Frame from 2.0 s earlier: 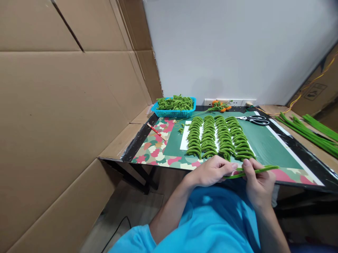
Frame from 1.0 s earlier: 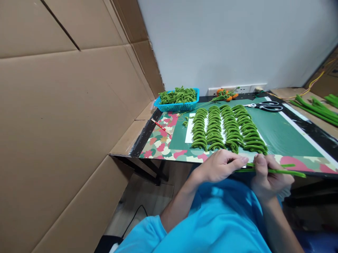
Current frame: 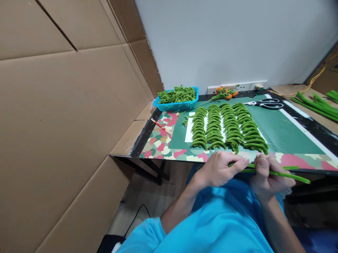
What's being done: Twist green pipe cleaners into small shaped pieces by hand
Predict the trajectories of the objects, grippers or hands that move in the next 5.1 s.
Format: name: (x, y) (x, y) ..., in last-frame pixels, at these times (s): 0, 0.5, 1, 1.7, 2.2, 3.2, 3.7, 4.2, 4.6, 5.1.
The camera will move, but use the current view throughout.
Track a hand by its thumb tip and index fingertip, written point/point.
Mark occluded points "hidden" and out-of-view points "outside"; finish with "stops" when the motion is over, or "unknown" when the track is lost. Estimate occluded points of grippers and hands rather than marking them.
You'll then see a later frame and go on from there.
left hand: (254, 163)/(232, 171) (254, 164)/(230, 172) (254, 165)/(230, 173) (254, 165)/(230, 173) (254, 165)/(231, 173) (252, 166)/(231, 175) (250, 168)/(231, 177) (250, 170)/(234, 180) (249, 170)/(236, 181) (249, 172)/(236, 182)

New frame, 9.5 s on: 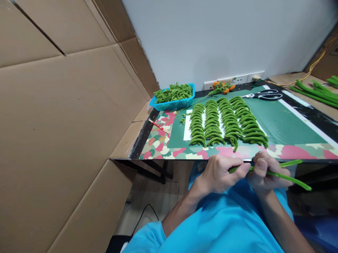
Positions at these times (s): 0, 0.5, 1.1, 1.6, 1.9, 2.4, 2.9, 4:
folded green pipe cleaner strands: (262, 171) (261, 171) (262, 171) (262, 172) (262, 172) (260, 172) (260, 161) (260, 162)
left hand: (251, 167)/(230, 177) (250, 168)/(231, 177) (251, 170)/(237, 179) (250, 171)/(237, 179) (250, 172)/(237, 179) (249, 174)/(238, 181) (250, 164)/(235, 176) (252, 156)/(231, 168)
right hand: (254, 159)/(255, 172) (254, 159)/(255, 172) (256, 160)/(256, 173) (255, 160)/(256, 173) (254, 161)/(256, 172) (255, 161)/(259, 174) (256, 150)/(256, 165) (253, 152)/(254, 166)

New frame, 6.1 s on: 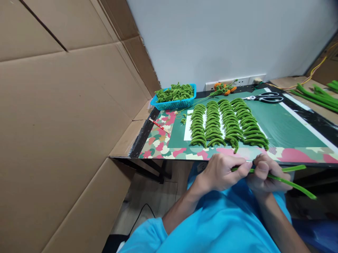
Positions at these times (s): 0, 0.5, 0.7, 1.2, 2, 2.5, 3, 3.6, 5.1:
left hand: (254, 167)/(233, 176) (252, 171)/(238, 180) (252, 171)/(238, 180) (252, 171)/(238, 180) (251, 175)/(238, 181) (250, 174)/(239, 182) (250, 175)/(238, 182) (249, 177)/(239, 182) (242, 172)/(233, 185)

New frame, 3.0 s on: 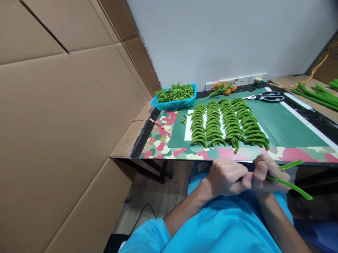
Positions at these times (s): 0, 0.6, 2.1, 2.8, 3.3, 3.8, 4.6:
folded green pipe cleaner strands: (263, 176) (262, 176) (259, 175) (258, 172) (258, 173) (260, 174) (264, 176)
left hand: (250, 174)/(239, 182) (250, 177)/(240, 182) (243, 172)/(234, 184) (255, 158)/(228, 166) (250, 161)/(229, 170) (252, 163)/(230, 172) (254, 174)/(239, 181)

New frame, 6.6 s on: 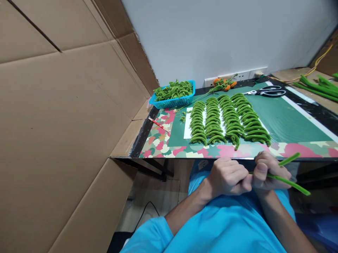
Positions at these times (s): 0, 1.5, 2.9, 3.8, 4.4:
folded green pipe cleaner strands: (262, 174) (260, 160) (259, 149) (262, 154) (263, 157)
left hand: (251, 178)/(241, 183) (247, 141)/(233, 158) (245, 136)/(234, 153) (249, 142)/(232, 157) (250, 146)/(233, 159)
right hand: (256, 162)/(255, 172) (276, 143)/(264, 159) (255, 141)/(243, 147) (255, 146)/(246, 153) (254, 148)/(244, 149)

